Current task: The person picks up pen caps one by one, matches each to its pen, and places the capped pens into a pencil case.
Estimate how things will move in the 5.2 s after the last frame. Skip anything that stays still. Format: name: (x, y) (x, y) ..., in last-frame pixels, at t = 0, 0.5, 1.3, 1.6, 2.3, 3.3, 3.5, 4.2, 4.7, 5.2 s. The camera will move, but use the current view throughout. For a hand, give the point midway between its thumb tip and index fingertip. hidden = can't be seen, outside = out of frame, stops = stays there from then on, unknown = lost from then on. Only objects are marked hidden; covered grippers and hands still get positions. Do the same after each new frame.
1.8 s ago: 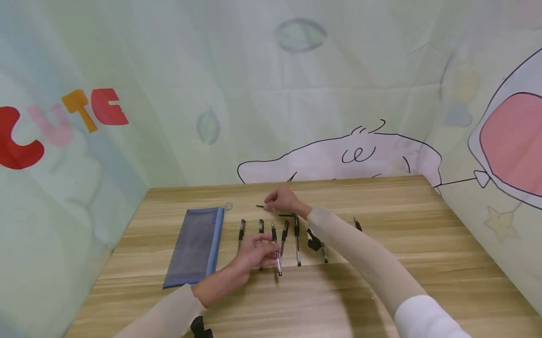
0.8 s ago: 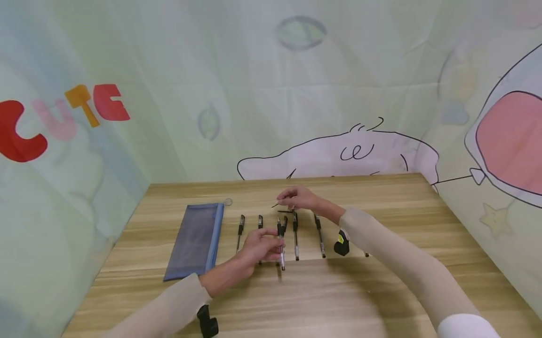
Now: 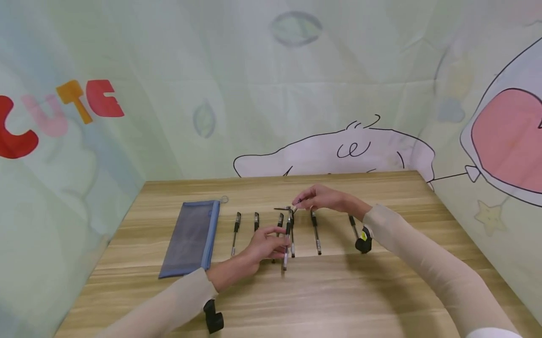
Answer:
black gel pen: (287, 244) (289, 243) (289, 244) (291, 241) (291, 236) (292, 221) (292, 222) (293, 227) (308, 226) (329, 224)
clear pen cap with black clip: (296, 207) (294, 212) (294, 215) (292, 215) (290, 212) (290, 198) (291, 198) (294, 205) (306, 205) (327, 203)
left hand: (278, 235) (281, 236) (282, 235) (283, 235) (282, 232) (284, 218) (283, 220) (284, 226) (300, 226) (319, 224)
right hand: (285, 205) (284, 210) (284, 212) (281, 210) (278, 209) (278, 196) (279, 199) (287, 205) (313, 209) (334, 210)

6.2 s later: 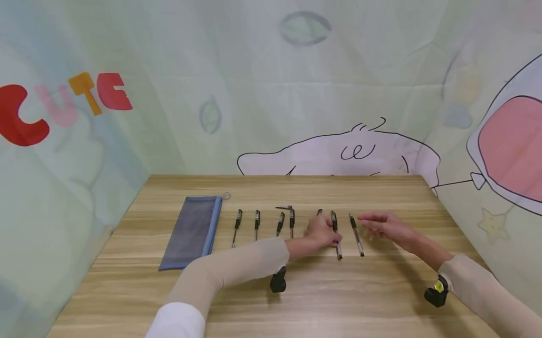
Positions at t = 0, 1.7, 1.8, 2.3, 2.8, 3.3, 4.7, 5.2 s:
black gel pen: (357, 235) (366, 236) (366, 236) (360, 235) (324, 232) (275, 235) (275, 242) (281, 243)
left hand: (327, 232) (354, 236) (354, 236) (350, 234) (315, 226) (270, 232) (269, 237) (273, 238)
right hand: (349, 219) (376, 218) (376, 218) (376, 216) (365, 213) (343, 204) (280, 200) (276, 205)

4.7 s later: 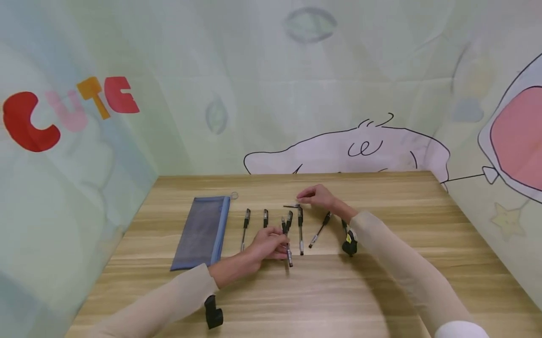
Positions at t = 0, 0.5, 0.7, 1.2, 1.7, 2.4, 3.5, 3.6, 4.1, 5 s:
black gel pen: (287, 242) (291, 244) (291, 242) (291, 240) (292, 241) (295, 241) (299, 240) (300, 239) (300, 233) (299, 218)
clear pen cap with black clip: (292, 206) (292, 205) (293, 204) (302, 199) (303, 203) (305, 206) (304, 212) (302, 214) (303, 210) (297, 194)
left hand: (278, 237) (282, 237) (281, 237) (282, 234) (282, 234) (287, 234) (292, 233) (292, 233) (292, 230) (291, 216)

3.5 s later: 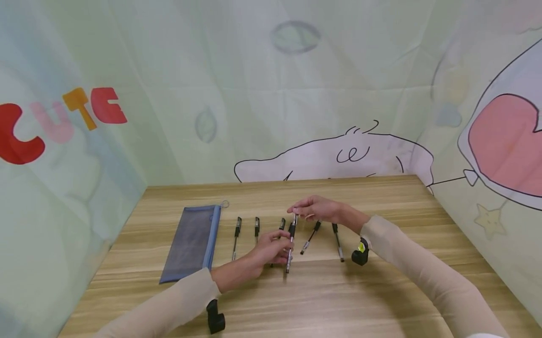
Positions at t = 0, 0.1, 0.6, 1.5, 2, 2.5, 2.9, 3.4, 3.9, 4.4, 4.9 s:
black gel pen: (290, 246) (291, 245) (291, 239) (290, 223) (294, 232) (303, 232) (330, 231) (356, 233) (363, 238) stops
clear pen cap with black clip: (295, 218) (293, 219) (293, 216) (287, 200) (296, 210) (303, 210) (328, 209) (351, 211) (356, 218) (362, 221) (361, 221)
left hand: (283, 240) (283, 239) (283, 236) (282, 222) (287, 232) (296, 232) (321, 231) (347, 233) (353, 237) (353, 234) (331, 224)
right hand: (281, 211) (281, 213) (280, 212) (280, 209) (303, 206) (315, 207) (327, 206) (346, 200) (356, 206) stops

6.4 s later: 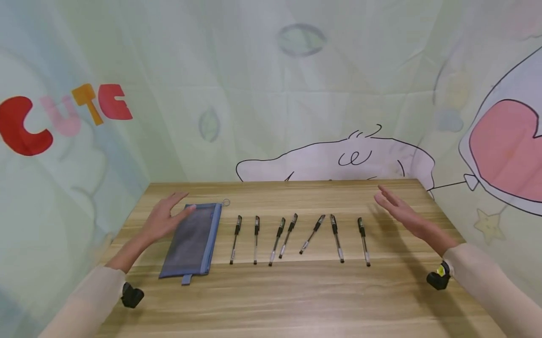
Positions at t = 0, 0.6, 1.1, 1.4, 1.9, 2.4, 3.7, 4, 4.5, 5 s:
blue mesh pencil case: (192, 240) (192, 240) (192, 240) (192, 238) (201, 238) (198, 238) (199, 237) (199, 238) (202, 237) (207, 237)
black gel pen: (235, 239) (235, 239) (235, 239) (235, 239) (235, 239) (236, 239) (239, 231) (237, 229) (231, 232) (221, 238)
left hand: (184, 199) (187, 217) (200, 242) (200, 246) (194, 248) (194, 239) (196, 237) (197, 236) (200, 236) (202, 234)
right hand: (365, 191) (354, 200) (320, 209) (295, 216) (248, 227) (226, 225) (225, 225) (225, 223) (220, 227) (213, 228)

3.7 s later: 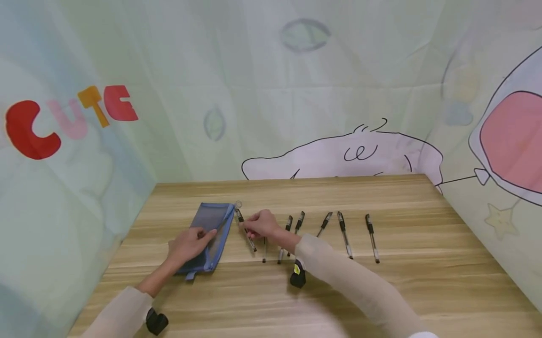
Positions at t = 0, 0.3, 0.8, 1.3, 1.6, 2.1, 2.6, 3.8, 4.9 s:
blue mesh pencil case: (207, 238) (208, 238) (211, 237) (216, 237) (215, 238) (214, 240) (215, 240) stops
black gel pen: (246, 230) (245, 228) (239, 231) (229, 238) stops
black gel pen: (265, 242) (265, 242) (265, 242) (265, 242) (265, 242) (265, 242) (265, 242) (266, 239) (263, 226)
right hand: (232, 224) (232, 223) (227, 226) (221, 228) (218, 229) (222, 231) (255, 224) (252, 232) (251, 218)

